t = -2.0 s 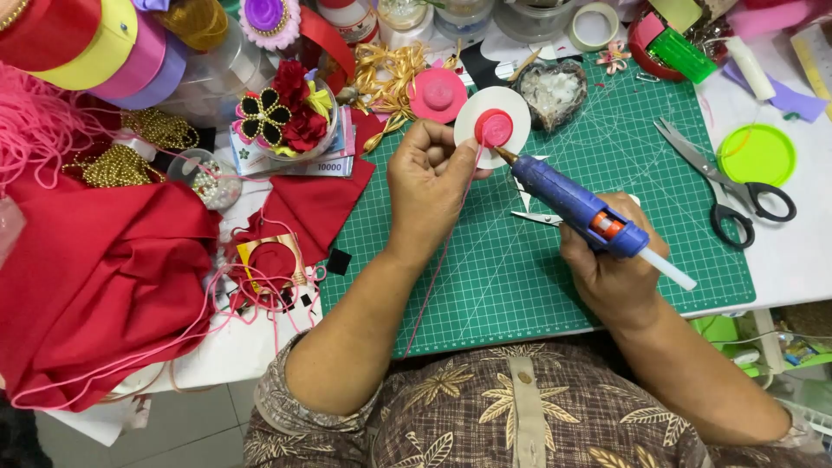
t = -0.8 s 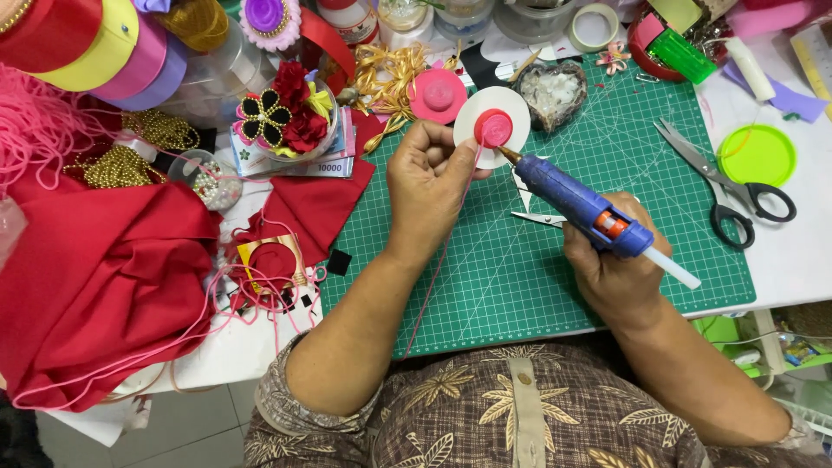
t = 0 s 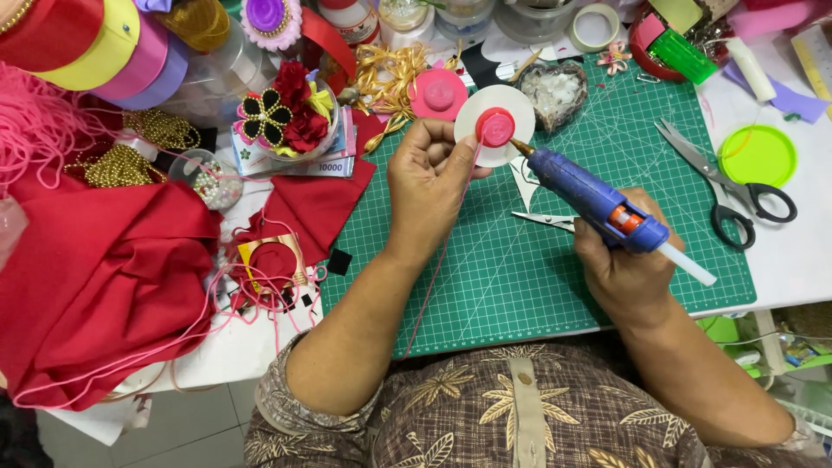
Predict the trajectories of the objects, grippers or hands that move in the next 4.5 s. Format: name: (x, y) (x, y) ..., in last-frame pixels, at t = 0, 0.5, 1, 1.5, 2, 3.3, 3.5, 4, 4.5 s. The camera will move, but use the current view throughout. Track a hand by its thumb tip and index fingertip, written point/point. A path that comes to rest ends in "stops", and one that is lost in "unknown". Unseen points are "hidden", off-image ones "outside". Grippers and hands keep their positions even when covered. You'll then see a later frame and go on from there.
blue hot glue gun: (598, 202) (600, 200) (606, 195) (619, 187) (622, 98) (620, 115) stops
white disc with pink-red cap (mini hat): (494, 126) (496, 127) (498, 130) (504, 134) (474, 112) (422, 87) (399, 81) (430, 88) (451, 102)
length of thin pink cord: (442, 254) (442, 253) (444, 255) (445, 257) (435, 244) (466, 209) (525, 214) (563, 226) (451, 137)
left hand: (474, 140)/(464, 141) (477, 141)/(466, 142) (477, 140)/(468, 143) (482, 144)/(473, 145) (459, 130)/(447, 110) (421, 115)/(409, 84) (399, 110)/(390, 87) (425, 115)/(422, 93) (444, 125)/(434, 91)
right hand: (581, 220)/(598, 211) (583, 218)/(599, 208) (589, 215)/(607, 210) (600, 209)/(620, 207) (609, 126)/(609, 127) (465, 191)/(462, 185) (542, 233)/(519, 219) (771, 293)/(787, 224) (439, 173)/(471, 156)

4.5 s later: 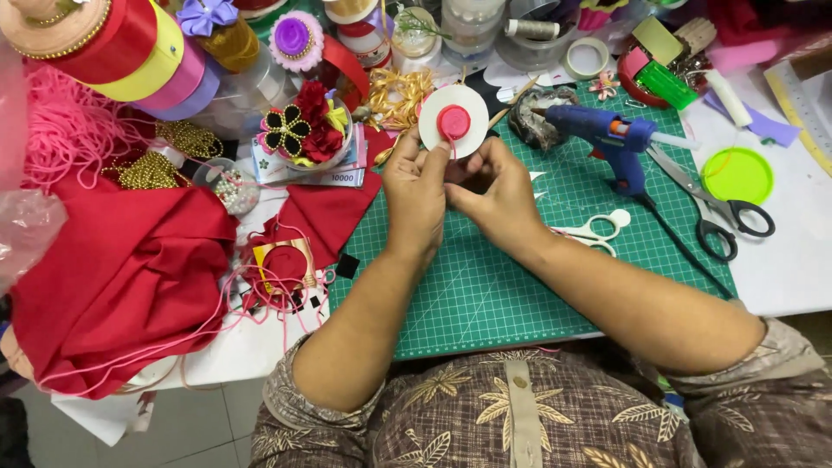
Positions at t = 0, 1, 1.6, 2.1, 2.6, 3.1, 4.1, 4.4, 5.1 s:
white disc with pink-red cap (mini hat): (454, 121) (474, 138) (470, 145) (466, 145) (471, 145) (476, 147) stops
length of thin pink cord: (454, 152) (470, 160) (464, 169) (473, 168) (488, 162) (499, 159) (537, 176) stops
left hand: (448, 141)/(439, 111) (456, 152)/(459, 128) (458, 149)/(456, 131) (456, 145)/(455, 131) (464, 144)/(458, 126) (468, 149)/(460, 122) (459, 136)/(476, 128) (455, 138)/(475, 131) (482, 161)/(479, 132)
right hand: (442, 186)/(472, 170) (486, 173)/(470, 161) (481, 178)/(465, 171) (483, 175)/(476, 175) (500, 159)/(496, 156) (501, 155)/(500, 151) (501, 160)/(500, 136) (498, 161)/(498, 137) (499, 160)/(497, 130)

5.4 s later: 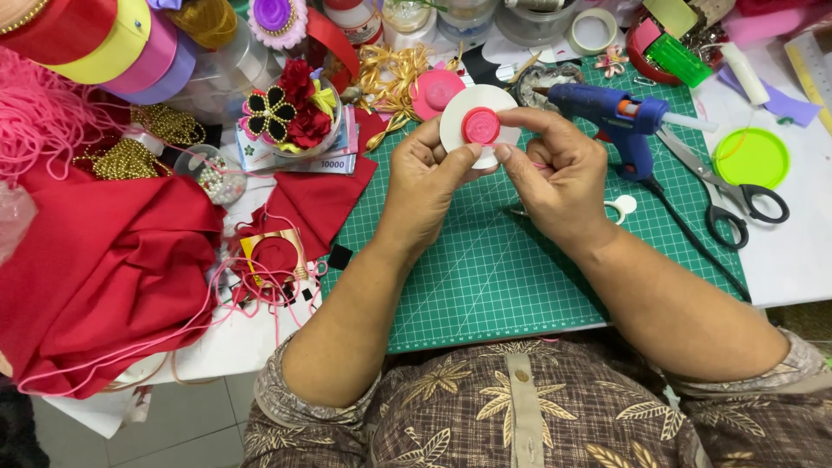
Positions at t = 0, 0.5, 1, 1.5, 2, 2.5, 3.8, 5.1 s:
white disc with pink-red cap (mini hat): (481, 126) (482, 130) (484, 134) (481, 137) (482, 136) (478, 141) stops
left hand: (483, 146)/(476, 115) (484, 150)/(475, 107) (485, 154)/(475, 97) (491, 160)/(483, 101) (487, 160)/(486, 99) (484, 164)/(486, 103) (468, 174)/(474, 95) (485, 163)/(482, 94)
right hand: (500, 145)/(498, 113) (504, 142)/(500, 120) (505, 145)/(502, 129) (500, 151)/(502, 135) (500, 147)/(502, 132) (498, 154)/(500, 139) (497, 161)/(499, 145) (497, 154)/(501, 153)

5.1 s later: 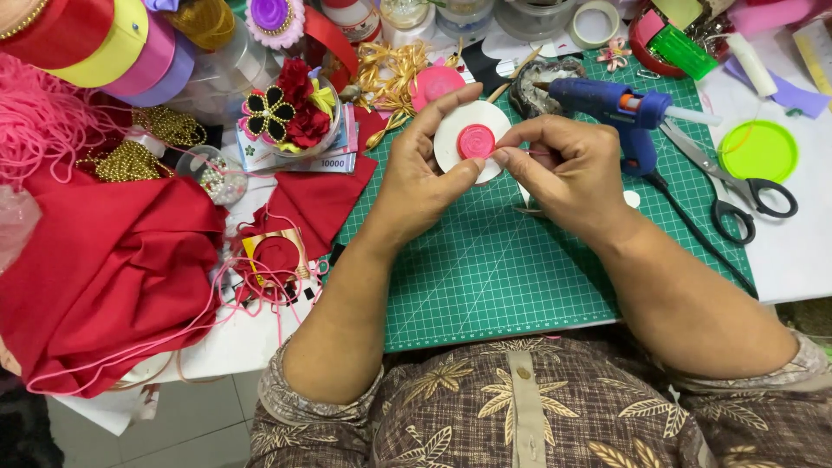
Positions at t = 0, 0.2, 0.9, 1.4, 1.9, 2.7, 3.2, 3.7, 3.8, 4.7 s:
blue hot glue gun: (619, 105) (619, 105) (619, 105) (618, 110) (672, 140) (619, 208) stops
length of thin pink cord: (530, 155) (530, 155) (495, 168) (547, 254) (541, 252) (533, 245) stops
left hand: (484, 160)/(480, 91) (485, 164)/(483, 92) (484, 153)/(470, 78) (492, 162)/(466, 97) (489, 161)/(466, 99) (495, 165)/(475, 102) stops
right hand: (496, 152)/(500, 150) (494, 153)/(501, 150) (510, 176)/(502, 173) (618, 162)/(657, 114) (655, 163)/(651, 141) (605, 228)/(611, 213) stops

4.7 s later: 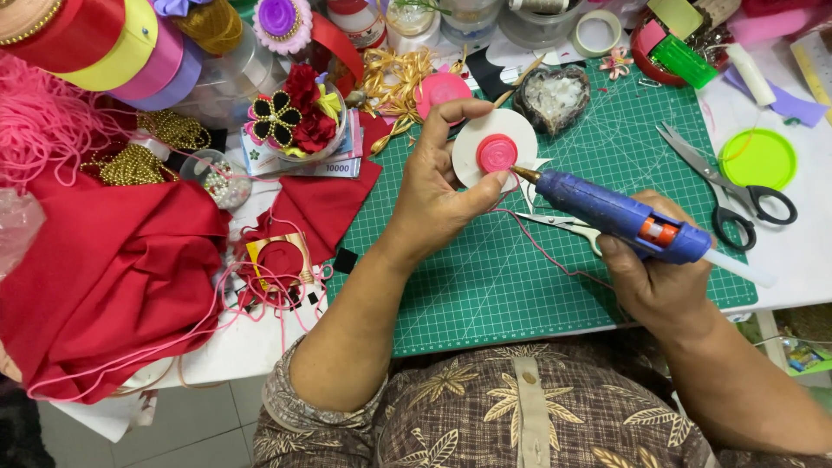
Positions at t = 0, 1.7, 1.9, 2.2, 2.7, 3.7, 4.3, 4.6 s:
blue hot glue gun: (621, 217) (636, 101) stops
white disc with pink-red cap (mini hat): (495, 152) (485, 141) (486, 140) (476, 135) (492, 154) (507, 177) stops
length of thin pink cord: (541, 251) (545, 253) (547, 252) (497, 184) (552, 240) (556, 246) stops
left hand: (506, 175)/(487, 111) (498, 165)/(475, 102) (497, 163)/(475, 100) (487, 158)/(460, 89) (498, 176)/(490, 107) (502, 202)/(521, 133) (506, 206)/(528, 134) (509, 206)/(526, 139)
right hand: (607, 236)/(617, 226) (708, 110)/(767, 35) (684, 161)/(763, 124) (471, 213)/(488, 164) (529, 167)/(533, 157) (528, 179)/(535, 168) stops

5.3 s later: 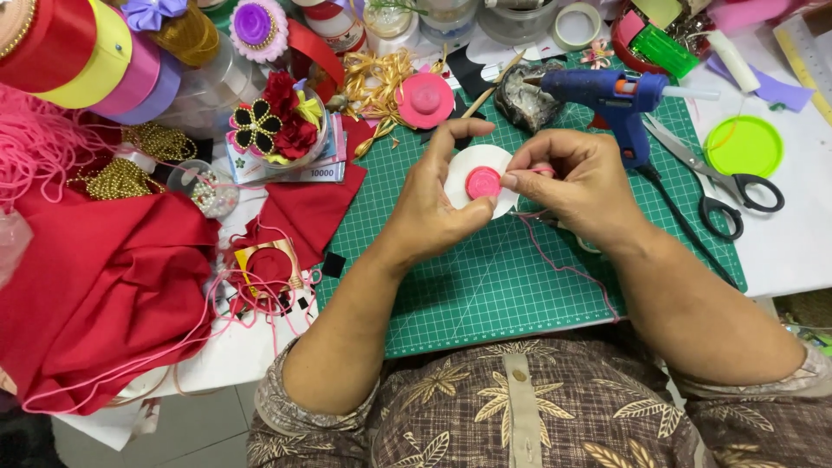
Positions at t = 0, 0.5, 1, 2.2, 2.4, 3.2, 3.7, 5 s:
blue hot glue gun: (611, 94) (611, 94) (611, 94) (611, 94) (611, 94) (611, 94) (611, 94) (604, 208)
white disc with pink-red cap (mini hat): (482, 182) (483, 182) (489, 165) (486, 139) (481, 137) (488, 150) (485, 145) (478, 136)
length of thin pink cord: (537, 243) (537, 244) (535, 243) (531, 238) (531, 238) (535, 242) (534, 241) (519, 234)
left hand: (488, 205)/(489, 138) (488, 213)/(490, 145) (476, 182)/(468, 110) (497, 163)/(460, 99) (489, 160)/(451, 92) (494, 175)/(477, 105) (493, 167)/(469, 100) (487, 164)/(455, 88)
right hand: (502, 184)/(508, 173) (500, 180)/(510, 168) (510, 169)/(521, 160) (508, 151)/(519, 149) (513, 150)/(520, 151) (508, 156)/(518, 156) (509, 160)/(519, 157) (593, 228)/(604, 206)

